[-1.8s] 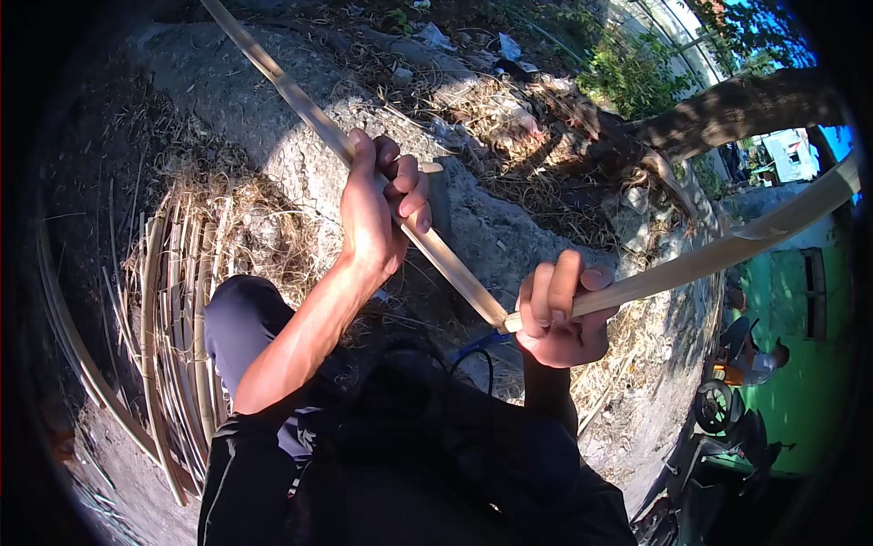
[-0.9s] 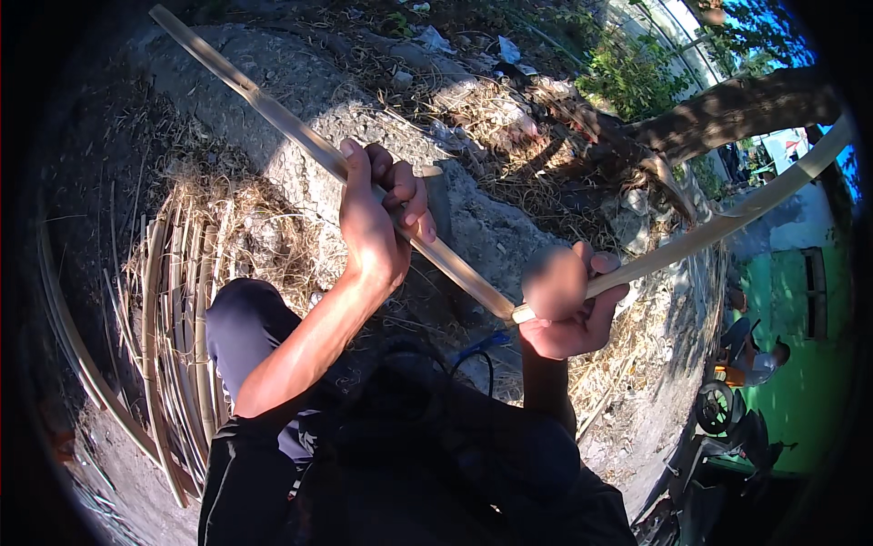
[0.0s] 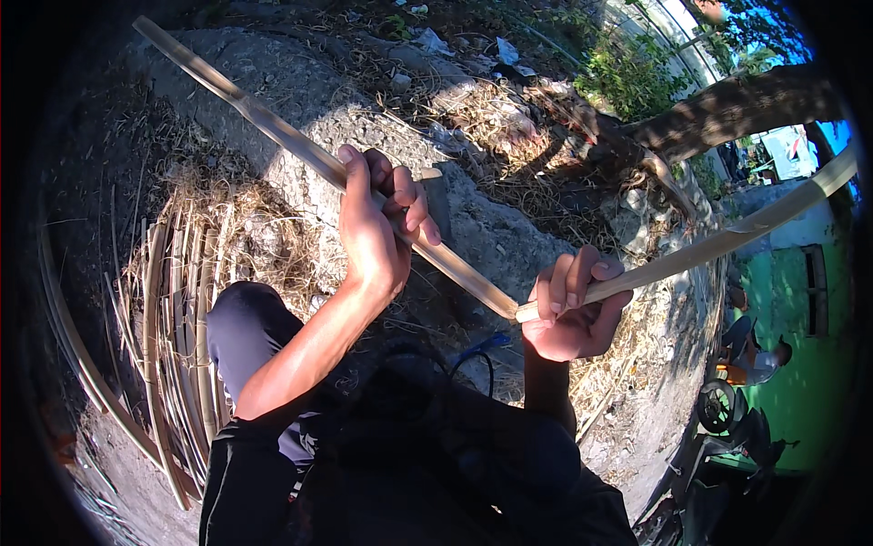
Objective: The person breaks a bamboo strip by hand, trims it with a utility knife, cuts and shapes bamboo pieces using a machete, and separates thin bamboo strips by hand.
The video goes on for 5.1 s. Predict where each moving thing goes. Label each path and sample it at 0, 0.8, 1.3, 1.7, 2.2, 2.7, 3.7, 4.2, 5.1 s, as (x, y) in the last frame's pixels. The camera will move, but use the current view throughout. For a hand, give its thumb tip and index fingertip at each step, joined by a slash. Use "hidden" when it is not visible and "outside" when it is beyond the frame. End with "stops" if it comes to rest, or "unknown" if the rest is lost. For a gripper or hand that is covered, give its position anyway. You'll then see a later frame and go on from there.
short bamboo strip: (331, 169) (334, 174) (334, 174) (332, 174) (331, 176) (321, 228) (320, 220) stops
long bamboo strip: (703, 251) (704, 245) (705, 252) (706, 257) (715, 279) (744, 292) (764, 310) (764, 305) (757, 294)
left hand: (342, 148)/(380, 181) (346, 151)/(384, 187) (350, 151)/(385, 187) (351, 150)/(386, 187) (409, 148)/(423, 189) (418, 265)/(393, 227) (340, 166)/(374, 226) (339, 165)/(368, 221) (334, 158)/(369, 221)
right hand: (634, 294)/(600, 269) (634, 293)/(601, 264) (634, 295)/(603, 267) (641, 299)/(604, 272) (673, 301)/(650, 276) (715, 310)/(664, 306) (721, 342)/(662, 333) (717, 343)/(658, 333) (718, 329)/(657, 329)

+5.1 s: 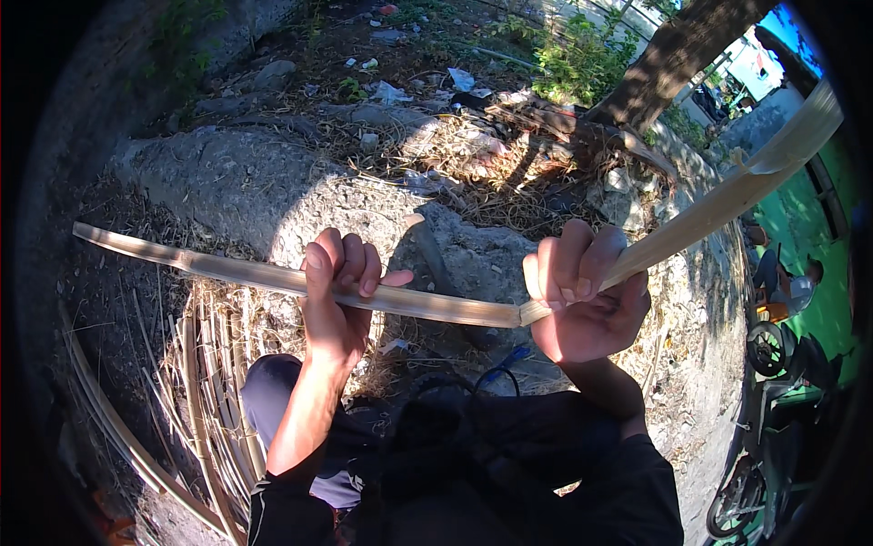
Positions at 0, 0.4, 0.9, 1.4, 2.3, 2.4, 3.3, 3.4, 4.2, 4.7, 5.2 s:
short bamboo strip: (293, 283) (292, 283) (291, 286) (291, 284) (292, 284) (285, 278) (307, 245) (302, 252) (303, 255) (314, 231) (250, 289)
long bamboo strip: (689, 225) (675, 201) (675, 199) (685, 209) (675, 184) (659, 157) (473, 267) (472, 272) (458, 262) stops
blue utility knife: (510, 359) (510, 359) (510, 359) (510, 359) (510, 359) (510, 359) (510, 359) (510, 359) (509, 372) (568, 296) (561, 233)
left hand: (292, 238)/(335, 276) (295, 239)/(336, 276) (291, 242)/(333, 280) (299, 239)/(336, 280) (323, 227)/(338, 266) (314, 221)/(327, 256) (276, 219)/(325, 213) (273, 220)/(320, 215) (278, 217)/(315, 215) (284, 184)/(327, 185) (229, 247)/(280, 238)
right hand: (655, 277)/(590, 297) (650, 256)/(578, 269) (643, 253)/(581, 250) (644, 269)/(578, 266) (647, 237)/(589, 235) (636, 203)/(589, 199) (516, 317)/(525, 311) (514, 321)/(521, 312) (523, 381)/(524, 371) (557, 333)/(565, 326) (486, 291)/(519, 269)

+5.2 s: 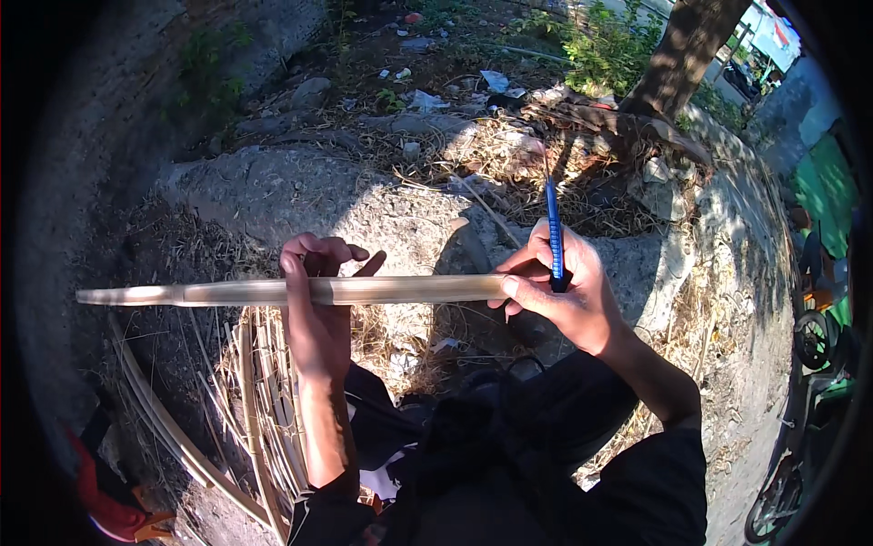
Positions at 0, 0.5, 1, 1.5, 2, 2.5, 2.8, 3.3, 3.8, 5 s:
short bamboo strip: (307, 291) (407, 374) (391, 398) (427, 339) (438, 321) (439, 312) (442, 312) (413, 374) (427, 368) (449, 316)
blue utility knife: (554, 229) (487, 240) (449, 261) (389, 279) (401, 258) (407, 259) (459, 236) (403, 261) (436, 288) hidden
left hand: (288, 257)/(331, 248) (431, 372)/(403, 327) (444, 327)/(452, 351) (442, 333)/(444, 343) (440, 338)/(439, 338) (440, 331)/(438, 331) (435, 335)/(434, 329) (447, 339)/(444, 376) (453, 340)/(456, 372) (451, 321)/(450, 352)
right hand: (513, 285)/(543, 264) (482, 311)/(509, 282) (505, 287)/(514, 274) (503, 322)/(477, 286) (498, 319)/(471, 284) (490, 310)/(479, 282) (540, 246)/(539, 226) (509, 290)/(505, 309) (500, 322)/(505, 313) (518, 325)/(533, 310)

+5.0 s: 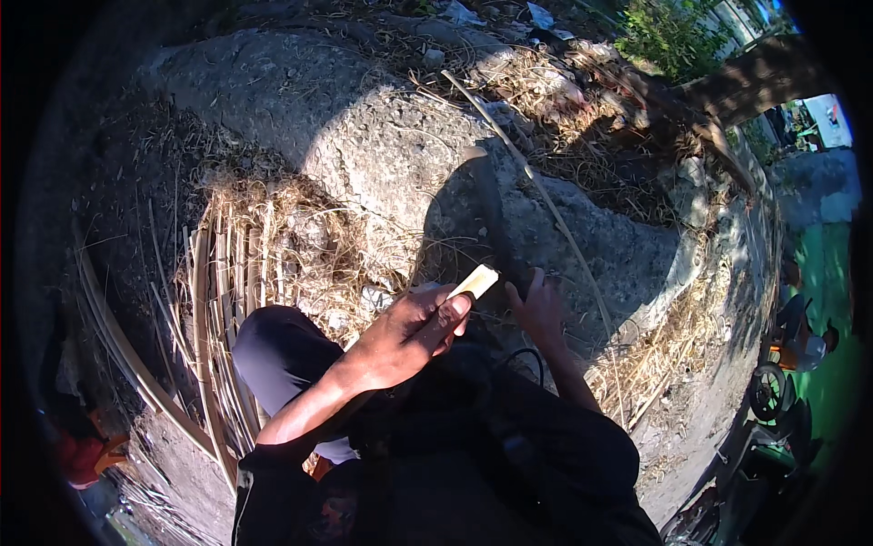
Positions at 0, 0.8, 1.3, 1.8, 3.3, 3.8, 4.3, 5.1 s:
short bamboo strip: (467, 289) (385, 356) (441, 299) (453, 295) (448, 300) (448, 299) (449, 304) (449, 306)
machete: (496, 225) (521, 238) (571, 233) (575, 218) (578, 218) (578, 217) (586, 214) (572, 209)
left hand: (470, 300)/(455, 336) (449, 279)/(447, 300) (517, 217)/(510, 236) (523, 219)/(517, 237) (509, 228)/(502, 242) (511, 227)/(504, 242) (503, 245)/(500, 258) (496, 241)/(493, 256)
right hand: (516, 288)/(536, 274) (505, 288)/(512, 291) (530, 287)/(527, 292) (534, 271)/(527, 281) (535, 258)/(523, 266) (536, 257)/(523, 267) (541, 251)/(540, 248) (529, 247)/(538, 244)

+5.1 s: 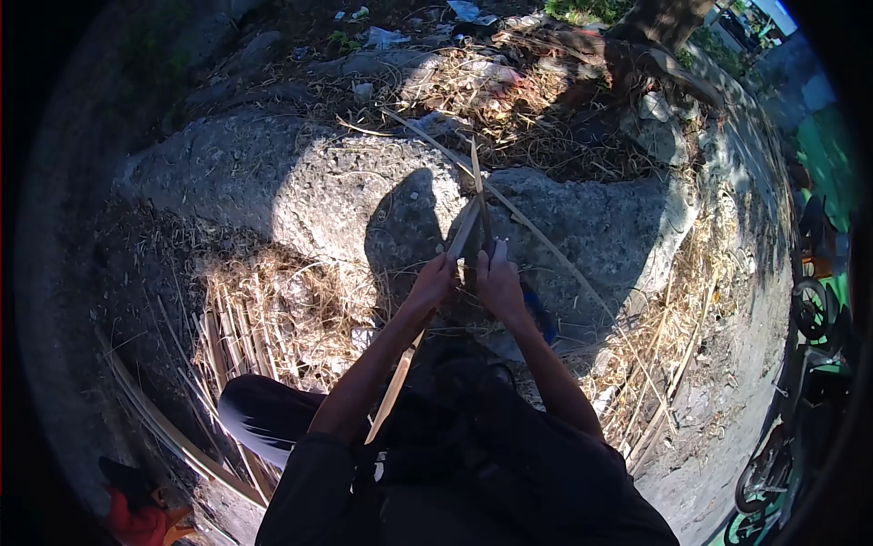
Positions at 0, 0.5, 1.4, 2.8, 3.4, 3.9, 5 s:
short bamboo strip: (421, 330) (415, 331) (416, 328) (339, 245) (396, 176) (412, 164) (407, 230)
machete: (482, 205) (483, 204) (479, 203) (536, 185) (538, 198) (509, 210) (522, 189)
left hand: (449, 253)/(452, 269) (451, 254)/(450, 265) (451, 253)/(450, 262) (421, 254)/(404, 260) (428, 189)/(385, 155) (386, 124)/(406, 148) (383, 203)/(386, 203)
right hand: (481, 250)/(494, 242) (490, 247)/(494, 243) (486, 248)/(498, 240) (519, 271)/(524, 256) (491, 308)/(512, 275) (496, 300)/(506, 288) (497, 314)/(513, 282)

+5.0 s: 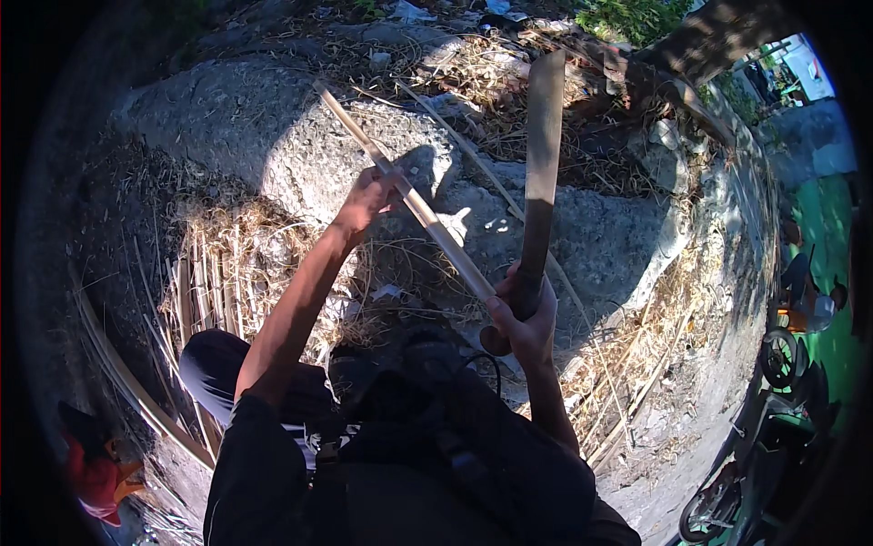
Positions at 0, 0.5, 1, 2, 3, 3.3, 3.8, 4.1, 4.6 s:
short bamboo strip: (415, 202) (406, 224) (379, 236) (344, 208) (336, 184) (312, 182) (293, 186) (261, 186) (244, 186)
machete: (540, 184) (533, 186) (549, 165) outside outside (296, 1) (264, 8) (213, 65) (188, 88)
left hand: (394, 172)/(396, 173) (451, 259)/(441, 246) (406, 235)/(421, 219) (387, 213)/(350, 273) (256, 225)/(339, 237) (234, 221)/(315, 237) (214, 230)/(304, 241) (185, 227)/(270, 249) (176, 232)/(268, 244)
right hand: (493, 302)/(513, 273) (496, 322)/(512, 292) (542, 351)/(526, 344) (516, 498)/(496, 447) (515, 447)/(485, 411) (480, 454)/(463, 413) (458, 471)/(439, 427) (414, 499)/(389, 382) (385, 505)/(377, 393)

